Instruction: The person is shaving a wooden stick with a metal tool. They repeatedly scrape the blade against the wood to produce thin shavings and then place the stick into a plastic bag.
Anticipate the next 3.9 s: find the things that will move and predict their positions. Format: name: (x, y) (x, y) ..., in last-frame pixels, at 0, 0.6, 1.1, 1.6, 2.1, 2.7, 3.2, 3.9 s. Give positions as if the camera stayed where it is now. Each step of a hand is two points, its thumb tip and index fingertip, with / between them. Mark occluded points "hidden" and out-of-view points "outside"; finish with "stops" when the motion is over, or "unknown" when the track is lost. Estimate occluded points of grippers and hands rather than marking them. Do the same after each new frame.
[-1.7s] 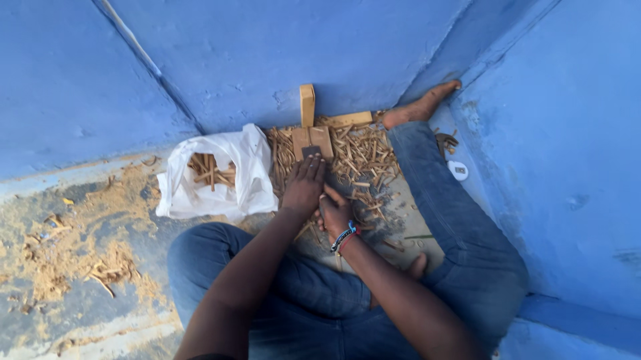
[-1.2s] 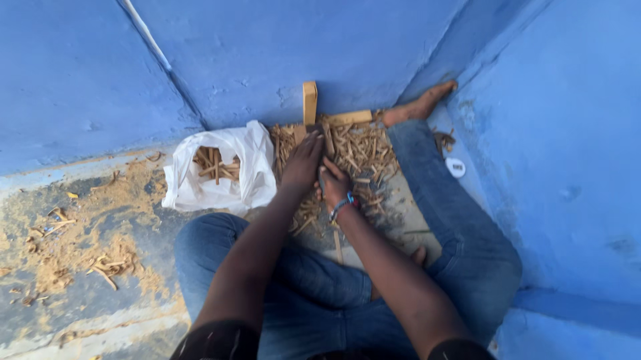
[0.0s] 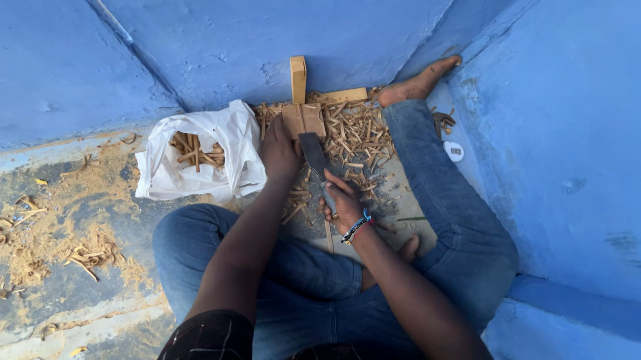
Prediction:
flat metal blade tool with grey handle: (317, 165) (305, 138) (327, 164) (324, 147) (329, 152) (316, 159) (308, 147) (312, 144)
left hand: (297, 141)/(277, 114) (298, 142)/(281, 115) (304, 144)/(287, 118) (310, 151)/(306, 131) (305, 145)/(308, 136) (298, 141)/(299, 118) (294, 135)/(287, 114) (303, 142)/(294, 124)
right hand: (326, 184)/(323, 171) (313, 154)/(311, 144) (335, 183)/(332, 169) (328, 160)/(326, 150) (333, 171)/(333, 158) (322, 173)/(322, 163) (309, 161)/(311, 153) (318, 158)/(317, 151)

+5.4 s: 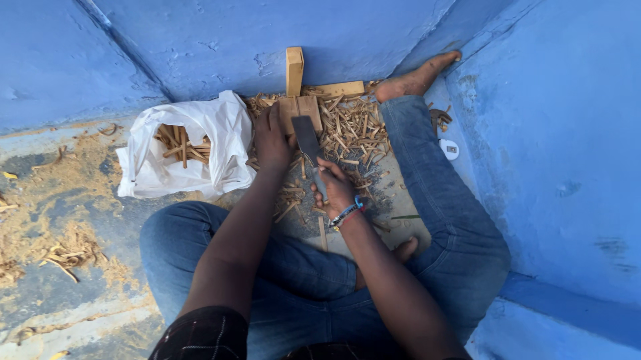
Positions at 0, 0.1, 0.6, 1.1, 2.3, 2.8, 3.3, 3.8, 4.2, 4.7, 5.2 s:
flat metal blade tool with grey handle: (309, 151) (308, 145) (312, 137) (384, 132) (335, 163) (348, 136) (359, 128) (447, 111) (440, 117) (421, 122) (386, 136)
thin wooden stick: (297, 109) (297, 109) (295, 116) (292, 123) hidden hidden hidden hidden hidden hidden hidden
thin wooden stick: hidden hidden hidden hidden hidden hidden hidden (331, 173) (333, 173) (330, 158) (308, 128)
left hand: (295, 133)/(274, 101) (295, 135)/(275, 103) (295, 137)/(289, 125) (279, 125)/(285, 117) (263, 140)/(247, 121) (189, 134)/(180, 122) (206, 143)/(189, 127) (315, 174)/(322, 162) (317, 175)/(321, 171) (330, 162)/(322, 141) (300, 132)/(296, 126)
right hand: (319, 167)/(317, 159) (318, 162)/(315, 153) (317, 151)/(317, 144) (388, 153)/(388, 142) (343, 169)/(320, 168) (351, 151)/(351, 141) (364, 150)/(365, 136) (428, 144)/(445, 128) (425, 146)/(439, 128) (410, 148)/(420, 134) (380, 160)/(387, 145)

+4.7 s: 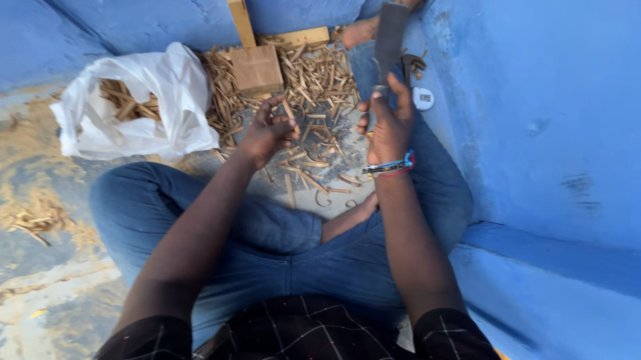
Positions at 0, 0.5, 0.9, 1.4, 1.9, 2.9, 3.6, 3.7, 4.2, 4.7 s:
flat metal blade tool with grey handle: (386, 58) (351, 82) (310, 96) (286, 101) (286, 108) (274, 100) (314, 86) (307, 80) (290, 103) (290, 114)
thin wooden stick: (290, 116) (255, 82) (240, 60) (246, 60) (253, 64) (253, 64) (253, 64) (252, 62) (245, 64) (255, 66)
left hand: (291, 121)/(283, 98) (251, 89)/(246, 82) (249, 88)/(248, 85) (257, 90)/(253, 84) (262, 103)/(245, 61) (272, 105)/(269, 71) (239, 85)/(230, 54) (256, 92)/(257, 70) (255, 93)/(259, 80) (253, 96)/(257, 82)
right hand: (374, 93)/(388, 74) (346, 112)/(354, 93) (311, 125)/(317, 107) (288, 129)/(293, 108) (290, 136)/(294, 116) (277, 119)/(276, 106) (310, 108)/(317, 94) (305, 109)/(311, 93) (293, 127)/(297, 111) (293, 133)/(295, 117)

